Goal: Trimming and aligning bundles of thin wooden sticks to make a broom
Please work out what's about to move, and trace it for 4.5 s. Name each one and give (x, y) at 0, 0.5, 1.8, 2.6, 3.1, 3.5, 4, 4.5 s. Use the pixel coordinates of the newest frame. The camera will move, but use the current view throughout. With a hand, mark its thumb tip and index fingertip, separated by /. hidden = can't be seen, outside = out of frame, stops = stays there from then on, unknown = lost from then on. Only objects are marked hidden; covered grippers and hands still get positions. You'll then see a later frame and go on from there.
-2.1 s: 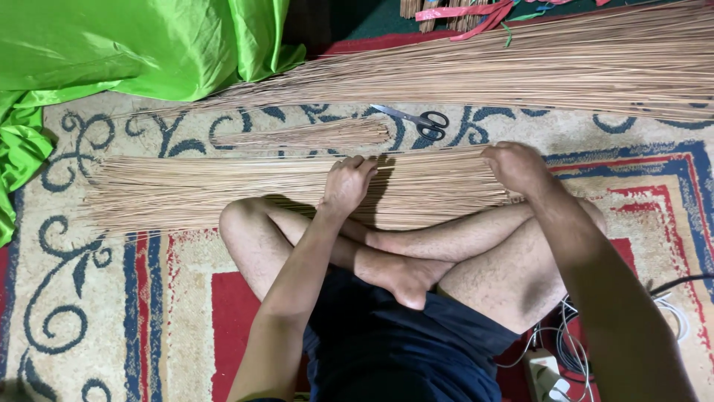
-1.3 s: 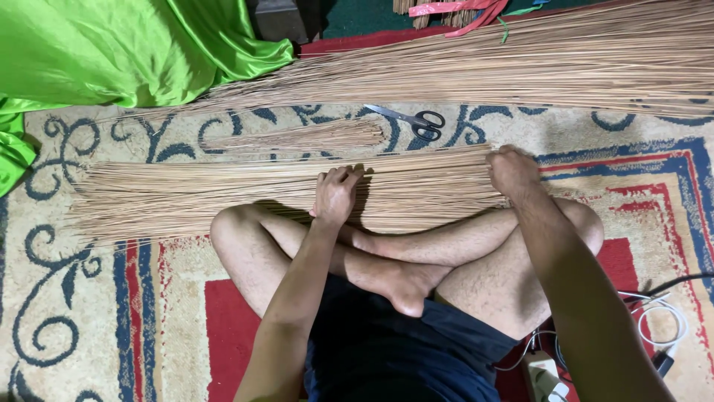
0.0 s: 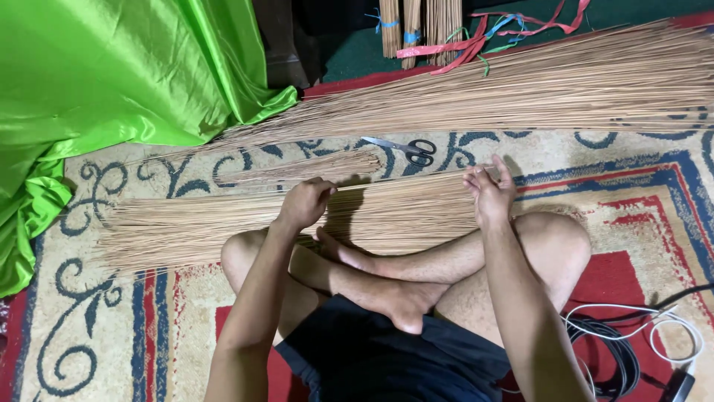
few thin wooden sticks: (379, 182) (381, 185) (380, 201) (391, 193) (440, 199) (470, 195) (488, 210) (505, 207)
left hand: (330, 194)/(333, 192) (333, 195)/(336, 195) (366, 209)/(370, 212) (351, 208)/(353, 208) (353, 207)/(358, 206) (343, 211)/(347, 208) (370, 215)/(372, 212) (356, 214)/(360, 215)
right hand: (478, 167)/(492, 157) (486, 165)/(497, 157) (390, 211)/(388, 210) (393, 201)/(392, 198) (396, 205)/(393, 202) (429, 202)/(425, 198) (393, 209)/(392, 209) (422, 210)/(420, 209)

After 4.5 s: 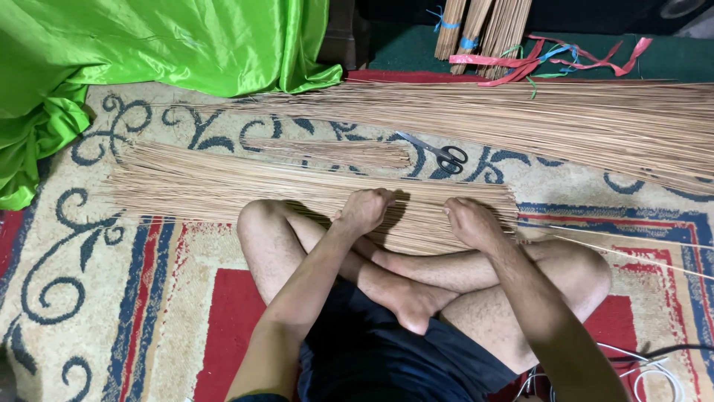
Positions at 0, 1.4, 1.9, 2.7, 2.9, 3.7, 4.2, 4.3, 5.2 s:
black-handled scissors: (435, 152) (435, 152) (435, 152) (438, 150) (414, 144) (391, 142) (388, 142) (389, 142) (438, 146)
few thin wooden sticks: (535, 228) (530, 229) (518, 221) (483, 207) (486, 207) (476, 210) (475, 210) (475, 211) (479, 202)
left hand: (384, 204)/(387, 206) (382, 193)/(384, 182) (375, 169)/(379, 159) (374, 166)/(376, 155) (376, 166)/(378, 156) (383, 164)/(386, 154) (383, 163)/(388, 154) (383, 164)/(387, 154) (376, 167)/(380, 157)
right hand: (449, 214)/(447, 213) (413, 190)/(409, 192) (410, 183)/(407, 189) (455, 167)/(459, 156) (421, 166)/(432, 151) (404, 155)/(418, 142) (396, 153)/(411, 138) (397, 154)/(411, 139) (453, 154)/(456, 147)

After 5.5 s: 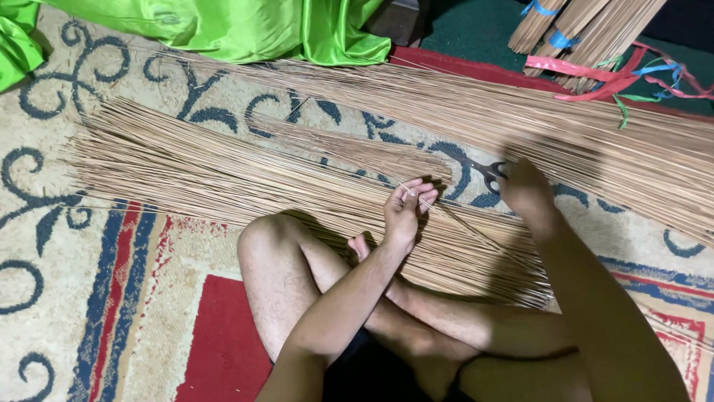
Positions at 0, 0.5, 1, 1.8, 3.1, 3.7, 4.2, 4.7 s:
few thin wooden sticks: (533, 270) (560, 287) (581, 313) (544, 293) hidden hidden hidden hidden
left hand: (412, 190)/(419, 179) (378, 179)/(381, 167) (419, 243)/(442, 211) (431, 251)/(437, 243) (418, 256)/(429, 248) (404, 242)/(410, 239) (406, 241)/(413, 236) (361, 191)/(357, 178)
right hand: (492, 181)/(500, 178) (471, 237)/(465, 242) (451, 245)/(444, 242) (458, 260)/(455, 256) (468, 263)/(465, 256) (479, 258)/(479, 254) (475, 255)/(475, 250) (420, 226)/(423, 213)

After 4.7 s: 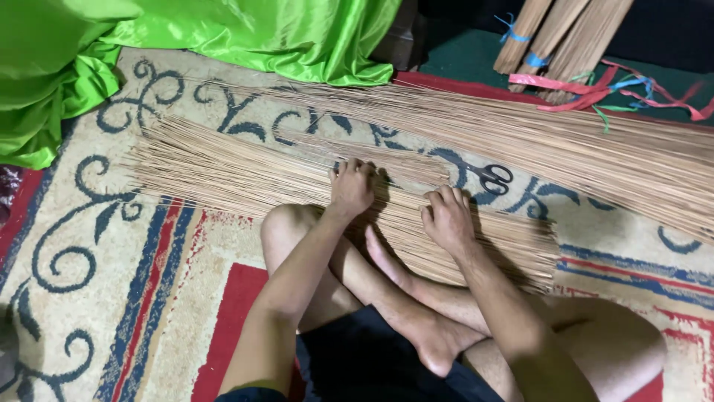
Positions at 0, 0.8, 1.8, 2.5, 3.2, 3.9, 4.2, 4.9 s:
left hand: (372, 183)/(369, 172) (340, 136)/(332, 133) (369, 173)/(379, 137) (378, 168)/(378, 145) (383, 163)/(383, 144) (405, 175)/(410, 162) (439, 187)/(447, 170) (419, 218)/(421, 216)
right hand: (425, 211)/(427, 199) (407, 184)/(408, 171) (404, 159)/(398, 140) (399, 158)/(398, 148) (438, 141)/(440, 137) (456, 152)/(459, 150) (457, 187)/(459, 184) (485, 229)/(483, 224)

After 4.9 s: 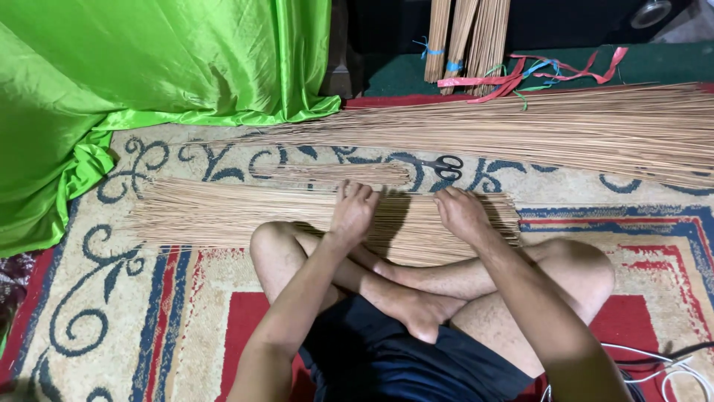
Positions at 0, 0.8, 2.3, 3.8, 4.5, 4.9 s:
left hand: (374, 204)/(375, 202) (389, 212)/(392, 210) (398, 216)/(397, 215) (408, 204)/(410, 204) (397, 200)/(399, 200) (404, 204)/(407, 206)
right hand: (437, 203)/(436, 200) (426, 212)/(427, 210) (454, 223)/(449, 222) (506, 218)/(507, 216) (512, 189)/(520, 181) (511, 191)/(522, 182)

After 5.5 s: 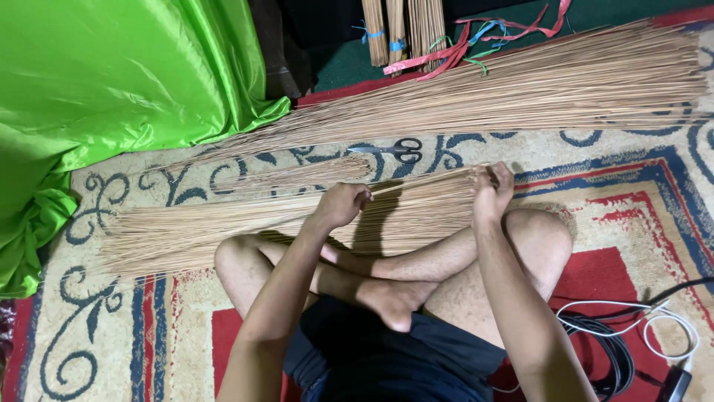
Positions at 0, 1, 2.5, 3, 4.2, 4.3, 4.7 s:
few thin wooden sticks: (379, 192) (370, 204) (477, 207) (487, 206) (491, 212) (490, 206) (478, 210)
left hand: (368, 196)/(369, 203) (335, 220)/(341, 218) (373, 221)/(376, 215) (370, 223)/(372, 215) (361, 224)/(362, 221) (353, 215)/(355, 209) (333, 188)/(336, 179)
right hand: (477, 169)/(503, 160) (393, 212)/(390, 206) (407, 215)/(403, 212) (405, 216)/(401, 214) (382, 211)/(380, 212) (381, 207)/(380, 210) (383, 203)/(380, 210)

